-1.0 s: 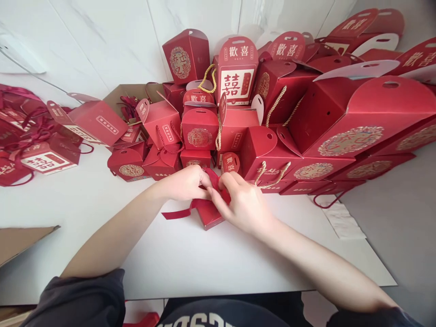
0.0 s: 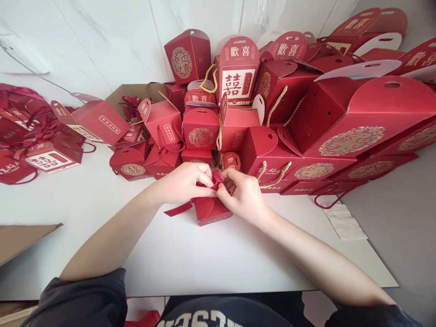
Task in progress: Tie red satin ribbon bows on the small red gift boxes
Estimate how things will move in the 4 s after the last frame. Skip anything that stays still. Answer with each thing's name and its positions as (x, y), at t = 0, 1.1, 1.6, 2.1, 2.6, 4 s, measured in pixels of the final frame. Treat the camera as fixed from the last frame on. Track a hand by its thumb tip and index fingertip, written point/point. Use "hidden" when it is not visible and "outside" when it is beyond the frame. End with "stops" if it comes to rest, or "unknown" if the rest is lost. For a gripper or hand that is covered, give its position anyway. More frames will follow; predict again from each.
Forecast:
red satin ribbon: (216, 182) (210, 185) (210, 204) (216, 209) (202, 209) (205, 213)
left hand: (218, 193)/(207, 201) (214, 198)/(205, 207) (207, 200)/(211, 203) (206, 203)/(201, 204) (200, 191)/(199, 198) (206, 195)/(203, 202)
right hand: (222, 188)/(220, 187) (210, 181)/(211, 184) (222, 231)/(220, 240) (221, 197)/(209, 204) (213, 193)/(209, 197) (222, 194)/(214, 195)

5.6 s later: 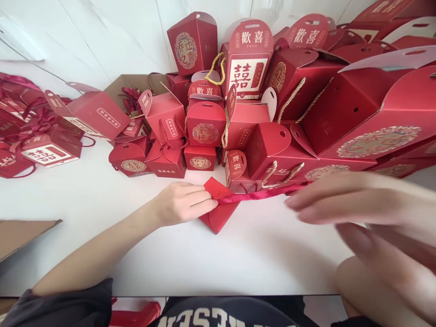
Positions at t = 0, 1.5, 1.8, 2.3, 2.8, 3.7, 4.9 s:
red satin ribbon: (235, 197) (219, 202) (219, 202) (216, 204) (220, 201) (214, 196) (217, 200)
left hand: (212, 200)/(212, 206) (203, 197)/(194, 203) (201, 199)/(179, 207) (183, 213)/(178, 218) (212, 202)/(208, 207) (217, 207)/(216, 203) (216, 198)/(207, 197)

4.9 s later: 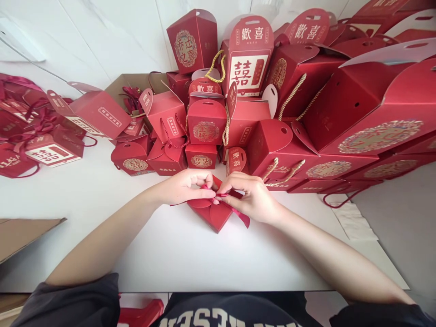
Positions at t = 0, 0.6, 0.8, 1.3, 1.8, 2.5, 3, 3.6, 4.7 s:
red satin ribbon: (219, 197) (208, 193) (210, 193) (214, 194) (218, 198) (217, 199) (218, 197) (215, 199) (216, 195)
left hand: (217, 195)/(208, 194) (214, 202)/(215, 196) (209, 197)/(215, 196) (209, 192)/(211, 198) (209, 192)/(210, 199) (211, 193)/(197, 195) (208, 189)/(205, 194) (193, 199)/(189, 201) (192, 190)/(203, 190)
right hand: (220, 196)/(219, 200) (224, 199)/(217, 203) (224, 201)/(217, 202) (224, 190)/(216, 189) (219, 197)/(219, 194) (221, 195)/(220, 198) (226, 194)/(226, 198) (242, 192)/(244, 198) (242, 201)/(239, 196)

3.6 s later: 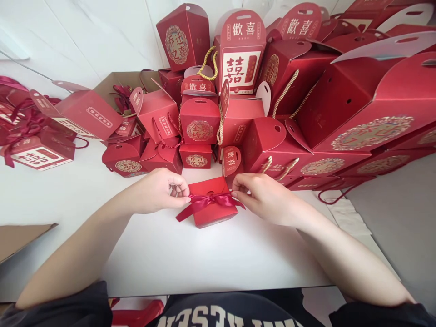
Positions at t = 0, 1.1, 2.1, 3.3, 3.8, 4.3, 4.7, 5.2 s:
small red gift box: (212, 202) (211, 201) (212, 202) (210, 202) (209, 202) (208, 200) (206, 194) (205, 196)
red satin ribbon: (211, 200) (211, 196) (213, 198) (210, 198) (210, 198) (209, 195) (200, 193) (211, 194)
left hand: (188, 201)/(183, 203) (186, 192)/(197, 191) (197, 201)/(195, 204) (209, 208)/(187, 198) (208, 210)/(181, 193) (195, 199)/(186, 198) (200, 186)/(184, 195) (208, 194)/(186, 193)
right hand: (237, 192)/(240, 199) (237, 202)/(234, 196) (235, 197)/(233, 195) (220, 195)/(235, 205) (221, 197)/(236, 204) (222, 195)/(231, 201) (192, 232)/(194, 224) (205, 238)/(203, 244)

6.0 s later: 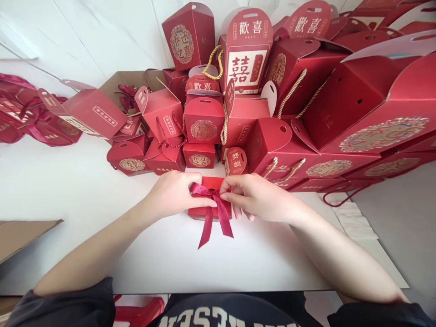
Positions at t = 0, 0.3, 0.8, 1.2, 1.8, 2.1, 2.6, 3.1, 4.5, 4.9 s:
left hand: (216, 203)/(191, 194) (214, 203)/(191, 194) (215, 208)/(192, 193) (206, 194)/(187, 196) (200, 188)/(182, 192) (204, 195)/(195, 182) (203, 215)/(202, 230) (191, 219)/(190, 227) (202, 197)/(181, 201) (204, 192)/(182, 202)
right hand: (223, 194)/(226, 201) (220, 194)/(229, 196) (229, 196)/(233, 194) (219, 186)/(232, 194) (222, 190)/(238, 196) (219, 189)/(235, 199) (219, 188)/(234, 199) (217, 186)/(236, 195) (225, 203)/(225, 202) (218, 200)/(221, 199)

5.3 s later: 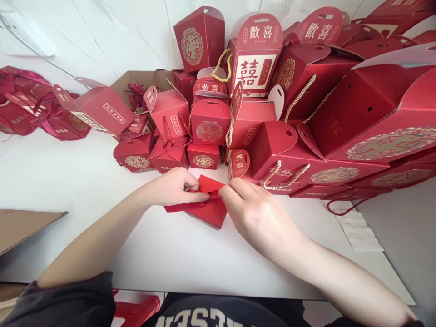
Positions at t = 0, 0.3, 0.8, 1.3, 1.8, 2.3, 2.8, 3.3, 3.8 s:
red satin ribbon: (211, 196) (212, 197) (213, 192) (215, 193) (213, 193) (214, 191) (215, 193) (216, 193) (221, 195)
left hand: (209, 198)/(182, 196) (208, 199)/(185, 195) (210, 193)/(188, 195) (213, 189)/(189, 191) (215, 202)/(191, 194) (206, 204)/(186, 190) (209, 204)/(188, 191) (211, 206)/(199, 196) (219, 192)/(186, 185)
right hand: (238, 197)/(230, 208) (232, 207)/(229, 210) (226, 191)/(226, 197) (235, 222)/(231, 232) (225, 202)/(225, 198) (217, 184)/(231, 195) (225, 191)/(234, 198) (229, 192)/(238, 198) (223, 188)/(236, 200)

